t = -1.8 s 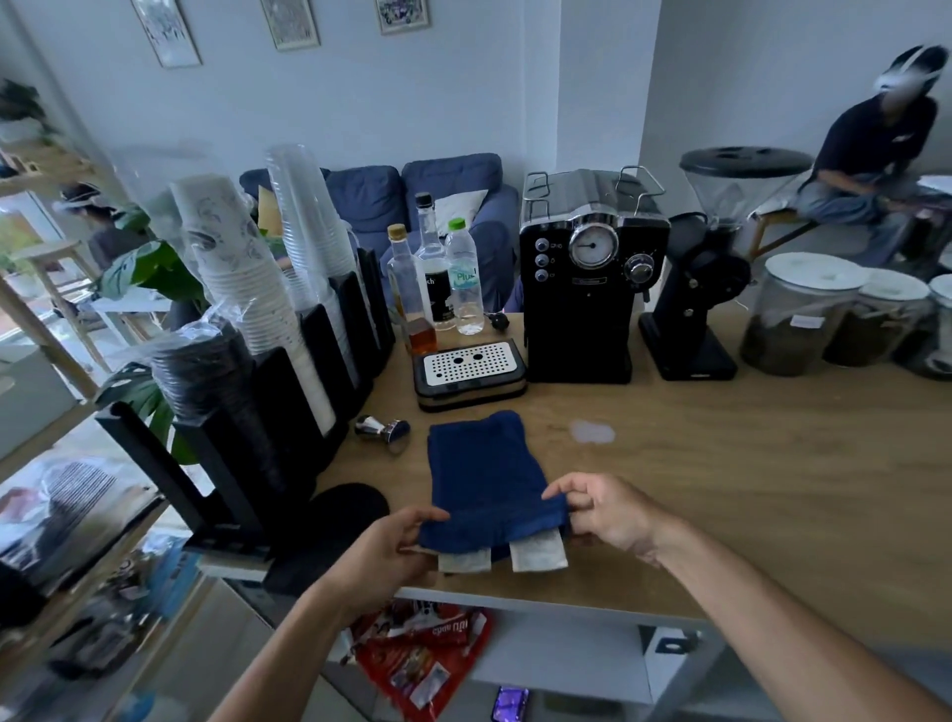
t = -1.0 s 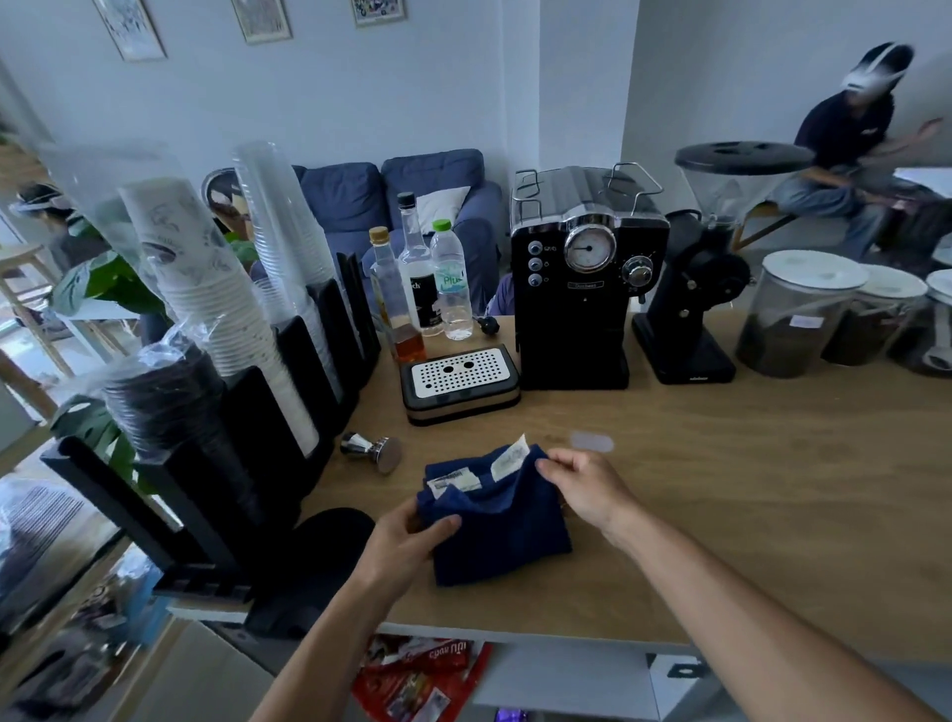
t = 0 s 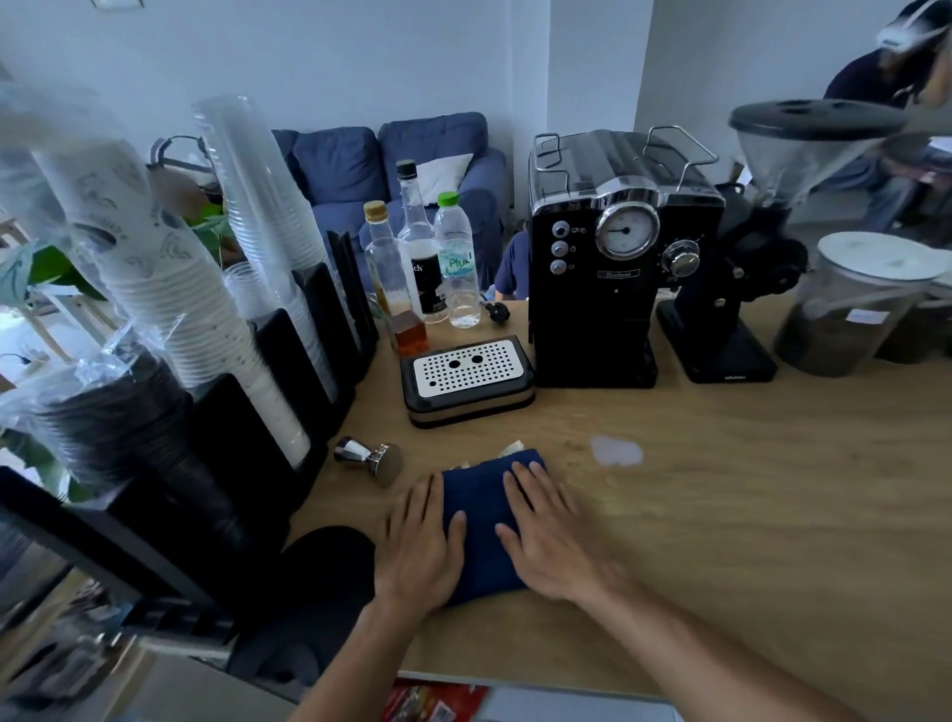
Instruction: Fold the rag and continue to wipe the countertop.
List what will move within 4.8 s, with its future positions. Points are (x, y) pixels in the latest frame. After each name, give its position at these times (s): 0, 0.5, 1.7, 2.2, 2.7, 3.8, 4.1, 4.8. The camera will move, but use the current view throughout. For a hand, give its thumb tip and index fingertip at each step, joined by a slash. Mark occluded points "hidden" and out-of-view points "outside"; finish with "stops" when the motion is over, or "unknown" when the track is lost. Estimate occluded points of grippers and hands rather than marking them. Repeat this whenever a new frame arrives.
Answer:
blue rag with white tags: (488, 529) (497, 523) (649, 467) (638, 447) (656, 456) (692, 445) (673, 462) (685, 449)
left hand: (458, 509)/(434, 470) (404, 540)/(397, 520) (537, 492)/(516, 450) (567, 480)/(541, 426) (573, 484)/(544, 423) (593, 497)/(558, 421) stops
right hand: (503, 521)/(507, 466) (444, 515)/(464, 459) (680, 442)/(703, 409) (597, 439)/(598, 394) (625, 447)/(621, 407) (635, 438)/(646, 399) (629, 480)/(615, 431) (634, 439)/(646, 401)

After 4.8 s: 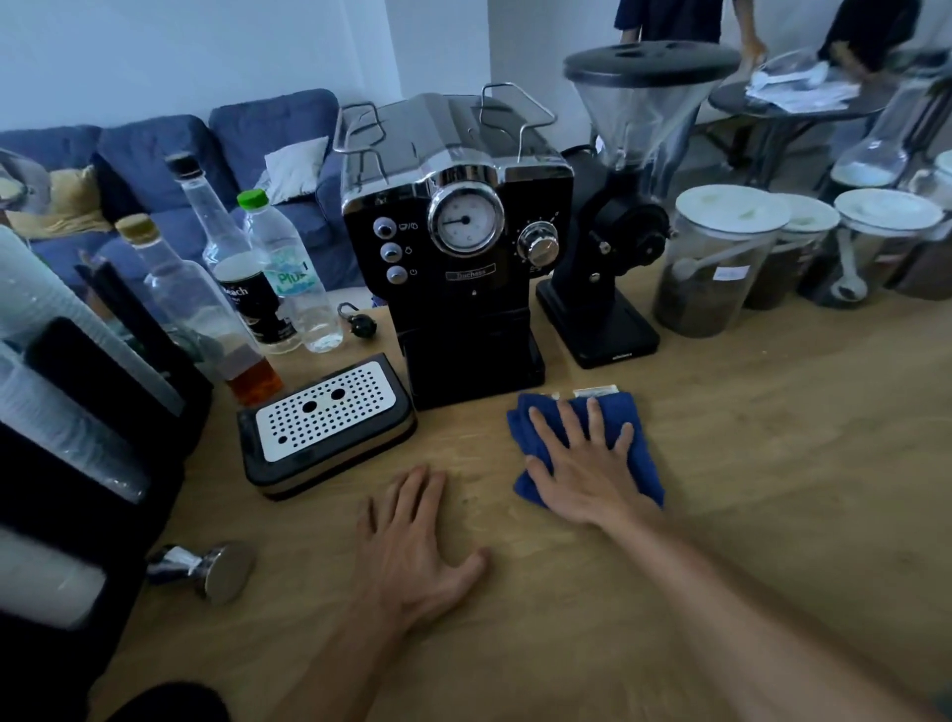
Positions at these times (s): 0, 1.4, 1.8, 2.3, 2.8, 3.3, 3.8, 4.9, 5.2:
blue rag with white tags: (585, 453) (648, 634) (643, 614) (547, 461) (554, 529) (629, 677) (551, 524) (580, 686) outside
left hand: (488, 544)/(442, 459) (475, 570)/(432, 487) (472, 568)/(417, 480) (465, 563)/(416, 477) (450, 573)/(416, 483) (455, 608)/(413, 514) (448, 598)/(408, 503) (423, 622)/(385, 536) (402, 634)/(359, 544)
right hand: (530, 454)/(537, 406) (593, 694)/(571, 597) (576, 629)/(564, 538) (487, 450)/(506, 404) (514, 563)/(485, 492) outside/(547, 649) (495, 505)/(508, 453) outside/(492, 637) outside/(504, 656)

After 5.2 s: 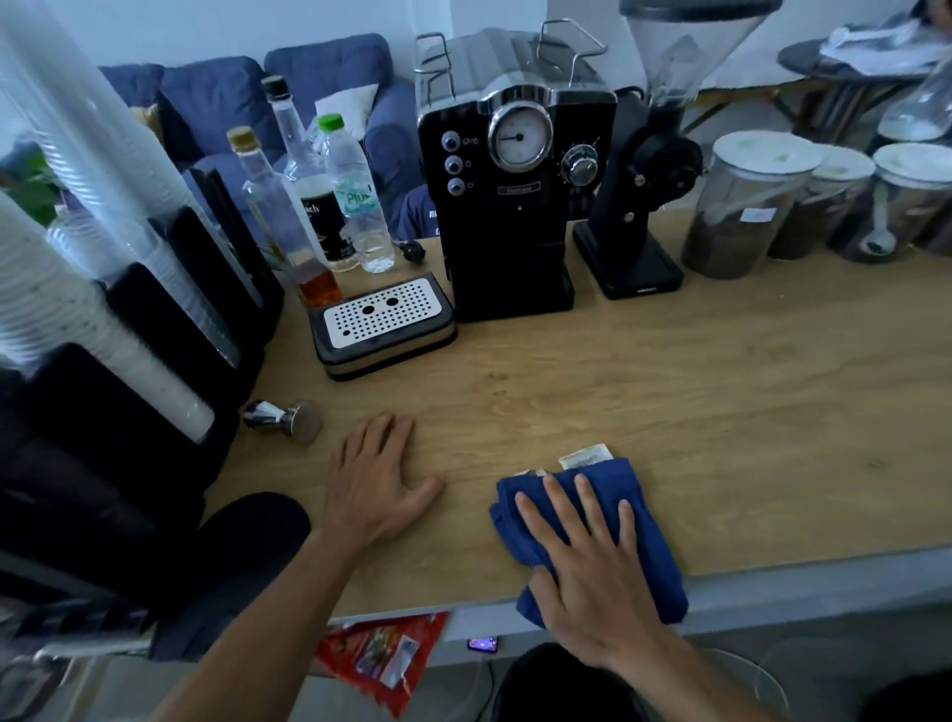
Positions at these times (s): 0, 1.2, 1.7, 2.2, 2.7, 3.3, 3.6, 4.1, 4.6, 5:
blue rag with white tags: (585, 539) (514, 452) (552, 532) (490, 426) (452, 406) (514, 537) (510, 536) (446, 421) (416, 433) (470, 530)
left hand: (442, 472)/(409, 412) (422, 477)/(403, 416) (410, 486)/(374, 431) (404, 483)/(371, 426) (397, 486)/(369, 421) (371, 509)/(345, 453) (364, 507)/(339, 453) (362, 507)/(339, 453) (327, 505)/(335, 454) (327, 505)/(334, 464)
right hand: (534, 568)/(520, 494) (475, 483)/(451, 429) (501, 576)/(490, 511) (447, 408)/(456, 372) (411, 422)/(401, 380) (470, 588)/(450, 517) (467, 551)/(454, 475) (405, 404)/(412, 367) (373, 458)/(357, 414) (427, 595)/(404, 527)

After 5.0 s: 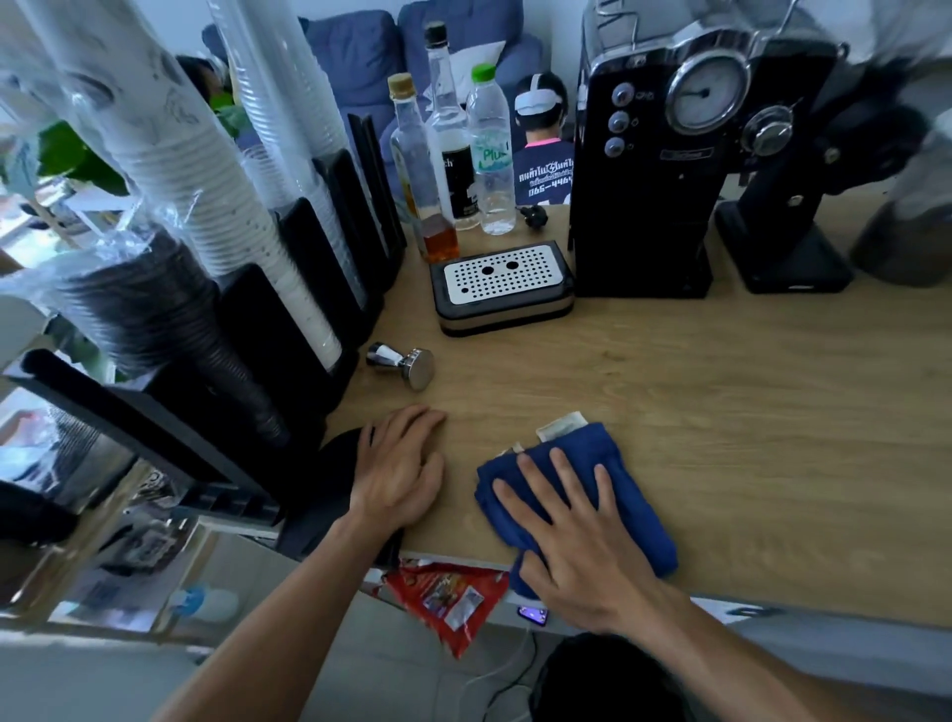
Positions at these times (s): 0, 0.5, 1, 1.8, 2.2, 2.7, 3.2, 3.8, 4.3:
blue rag with white tags: (571, 506) (564, 490) (512, 382) (492, 477) (484, 505) (480, 500) (522, 507) (568, 520) (577, 517)
left hand: (437, 452)/(443, 415) (403, 448)/(391, 429) (402, 450)/(385, 451) (386, 451)/(382, 450) (386, 450)/(382, 451) (384, 448)/(382, 452) (386, 448)/(384, 451) (449, 448)/(442, 437) (549, 519)/(509, 445)
right hand: (522, 558)/(505, 489) (530, 485)/(522, 414) (475, 364)/(486, 328) (439, 490)/(442, 425) (413, 507)/(435, 440) (418, 512)/(434, 446) (463, 528)/(481, 463) (575, 523)/(577, 443) (612, 516)/(609, 438)

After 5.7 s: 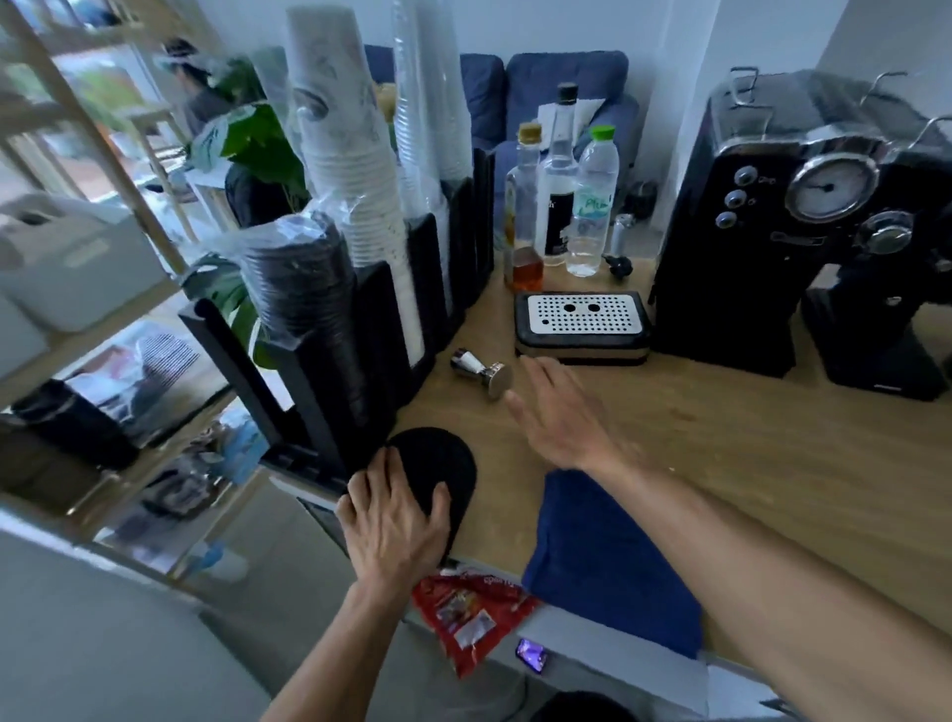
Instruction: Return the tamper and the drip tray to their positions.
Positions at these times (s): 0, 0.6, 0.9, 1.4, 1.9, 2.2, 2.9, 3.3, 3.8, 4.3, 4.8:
chrome coffee tamper: (482, 372) (462, 354) (455, 367) (415, 438) (408, 452) (411, 445) stops
black drip tray with perforated metal top: (582, 325) (582, 325) (582, 325) (582, 325) (582, 325) (582, 325) (582, 325) (572, 325) (594, 312) (732, 343) (733, 330)
left hand: (440, 484)/(391, 450) (434, 489)/(386, 460) (431, 485)/(382, 455) (432, 487)/(385, 462) (424, 490)/(389, 469) (424, 485)/(392, 466) (516, 349)/(520, 361) (518, 341)/(501, 334) (527, 339)/(525, 319) (651, 358)/(642, 333) (688, 352)/(667, 315)
right hand: (508, 389)/(523, 357) (485, 363)/(483, 352) (469, 381)/(467, 367) (410, 450)/(418, 430) (401, 461)/(404, 441) (432, 462)/(430, 411) (633, 347)/(639, 348) (621, 361)/(654, 332) (634, 351)/(676, 320) (762, 386)/(815, 376) (756, 368)/(804, 363)

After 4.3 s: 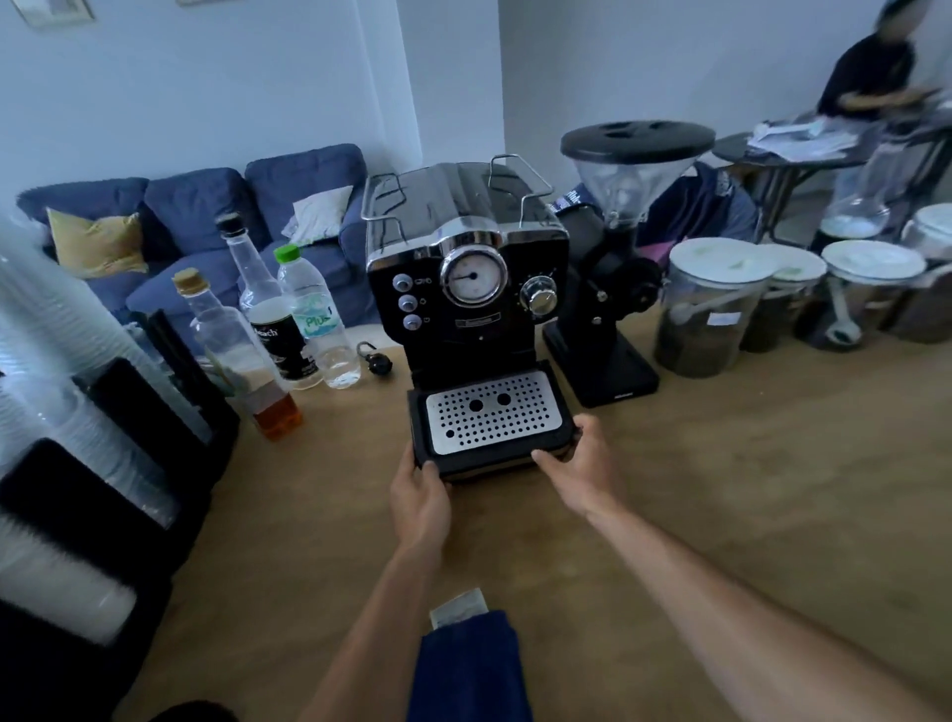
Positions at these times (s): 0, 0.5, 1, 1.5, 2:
black drip tray with perforated metal top: (491, 420) (490, 403) (487, 391) (487, 392) (492, 407)
left hand: (428, 464)/(414, 435) (462, 439)/(431, 407) (463, 424)/(421, 397) (460, 429)/(400, 405) (394, 544)/(361, 504)
right hand: (534, 448)/(574, 416) (529, 426)/(565, 401) (520, 414)/(556, 393) (523, 412)/(559, 380) (453, 535)/(477, 474)

